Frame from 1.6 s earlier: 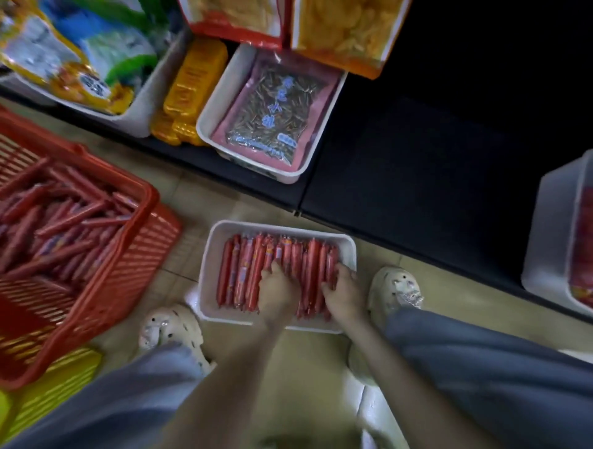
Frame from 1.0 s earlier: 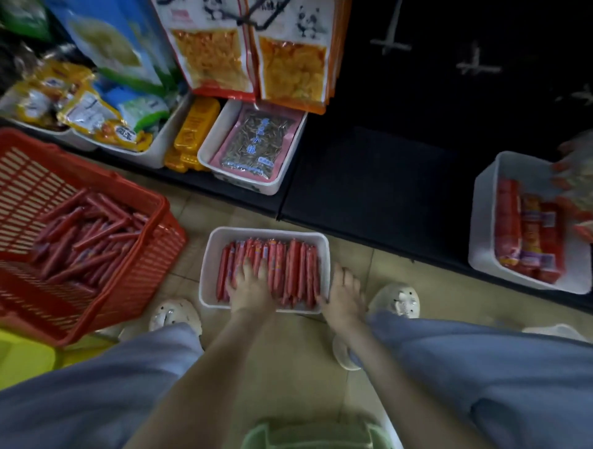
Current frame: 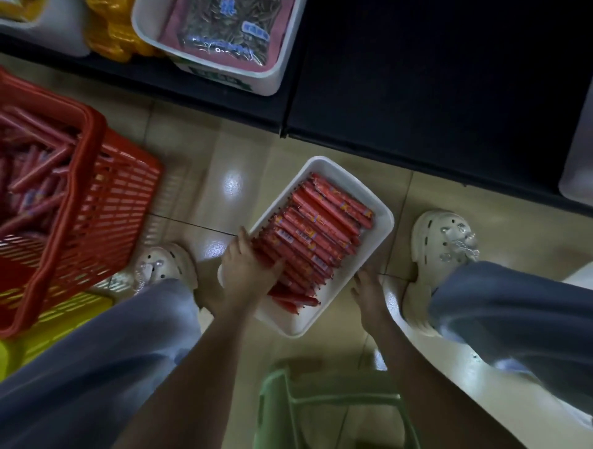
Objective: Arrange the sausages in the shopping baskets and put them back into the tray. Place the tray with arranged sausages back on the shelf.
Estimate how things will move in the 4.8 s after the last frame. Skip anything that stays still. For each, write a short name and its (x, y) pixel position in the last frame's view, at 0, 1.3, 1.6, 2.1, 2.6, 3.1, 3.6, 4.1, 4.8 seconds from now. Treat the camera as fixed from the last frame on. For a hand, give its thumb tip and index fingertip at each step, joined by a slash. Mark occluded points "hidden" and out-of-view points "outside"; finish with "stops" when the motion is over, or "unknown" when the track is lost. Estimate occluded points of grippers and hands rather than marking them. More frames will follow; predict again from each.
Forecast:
white tray filled with sausages: (308, 246) (371, 203) (383, 157) (397, 90) (391, 71) (389, 13) (392, 31) stops
left hand: (285, 251)/(247, 228) (373, 208)/(363, 179) (382, 120)/(373, 105) (375, 184)/(367, 91) (342, 144)/(319, 67) (455, 114)/(446, 23) unknown
right hand: (349, 267)/(347, 254) (435, 200)/(423, 168) (438, 129)/(426, 109) (377, 178)/(460, 82) (389, 155)/(441, 94) (493, 119)/outside unknown

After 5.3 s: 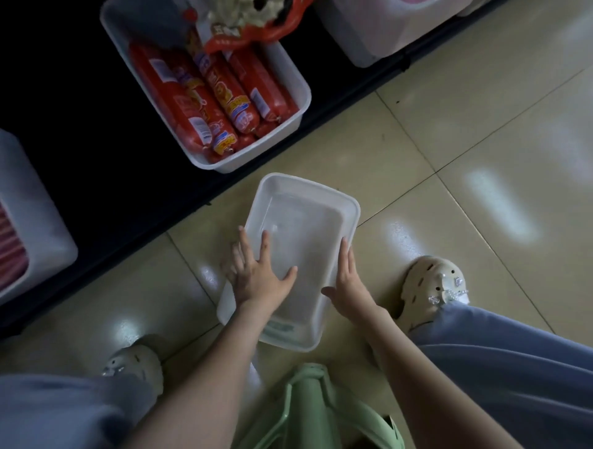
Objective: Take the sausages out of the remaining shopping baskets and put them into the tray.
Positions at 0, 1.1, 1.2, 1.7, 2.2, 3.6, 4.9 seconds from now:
white plastic tray with green label: (290, 261) (211, 306) stops
right hand: (320, 287)/(345, 237) outside unknown

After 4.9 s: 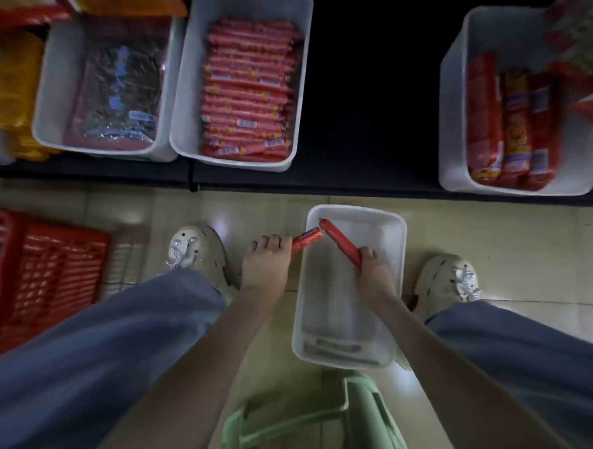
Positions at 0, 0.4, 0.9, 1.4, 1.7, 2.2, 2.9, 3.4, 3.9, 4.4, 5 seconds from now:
pair of red sausages: (345, 246) (348, 245) (342, 244) (348, 225) stops
single red sausage: (292, 245) (292, 241) (287, 246) (283, 247) (299, 251) (355, 247) (344, 238) stops
pair of red sausages: hidden hidden hidden hidden hidden hidden hidden hidden hidden (2, 236) outside
left hand: (277, 268)/(279, 252) (283, 253)/(284, 238) (278, 254)/(279, 239) (281, 252)/(284, 235) (297, 248)/(303, 245) (314, 267)/(313, 222) (301, 243)/(290, 211) outside outside (8, 280)/outside outside
right hand: (362, 263)/(357, 252) (357, 270)/(348, 249) (352, 272)/(350, 249) (346, 243)/(327, 218) (334, 253)/(325, 230) (375, 269)/(370, 251) (338, 221)/(334, 188) outside outside (25, 256)/outside outside

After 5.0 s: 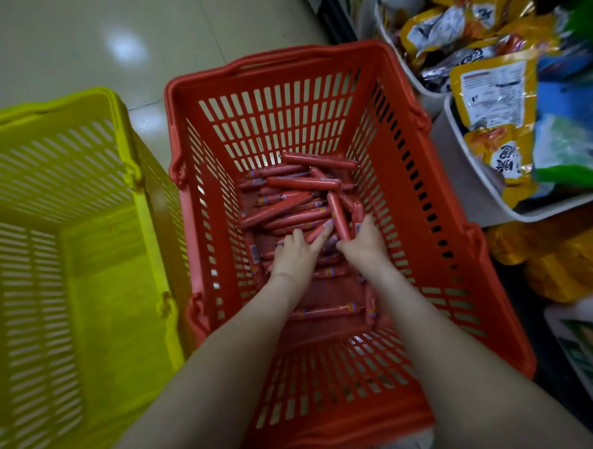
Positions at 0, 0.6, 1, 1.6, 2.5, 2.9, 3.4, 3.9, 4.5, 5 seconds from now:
pair of red sausages: (347, 222) hidden hidden outside outside outside outside outside outside hidden
pair of red sausages: (301, 241) hidden hidden outside outside outside outside outside hidden hidden

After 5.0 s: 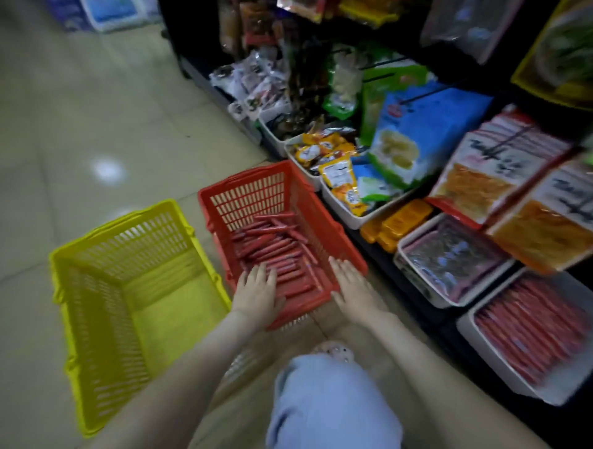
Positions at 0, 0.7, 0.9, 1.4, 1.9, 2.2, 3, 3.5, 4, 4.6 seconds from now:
left hand: (285, 294)/(275, 264) (284, 273)/(273, 245) (286, 278)/(275, 249) (299, 305)/(291, 272) (300, 292)/(291, 275) (291, 272)/(285, 264) (277, 285)/(272, 268) (301, 292)/(281, 269) (300, 301)/(282, 272) (287, 291)/(285, 283)
right hand: (329, 287)/(330, 254) (315, 273)/(317, 243) (299, 270)/(302, 238) (315, 275)/(310, 265) (307, 272)/(312, 256) (302, 280)/(305, 263) (302, 290)/(290, 280) (298, 272)/(285, 256) (302, 289)/(291, 262) (320, 279)/(312, 277)

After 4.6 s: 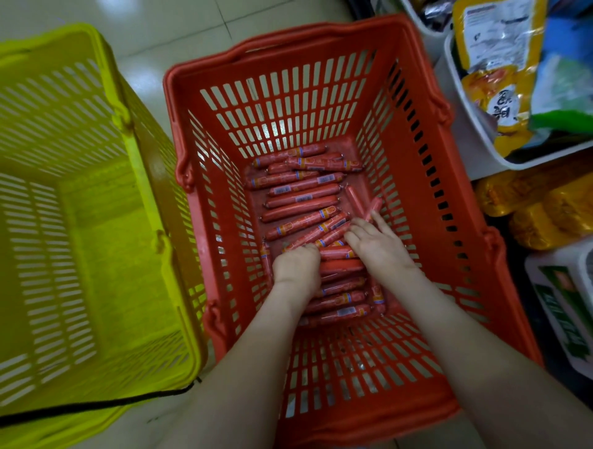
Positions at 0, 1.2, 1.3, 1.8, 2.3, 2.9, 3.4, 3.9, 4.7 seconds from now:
small bunch of red sausages: (347, 251) hidden hidden outside outside outside outside outside outside
handful of red sausages: (320, 267) hidden hidden outside outside outside outside outside outside

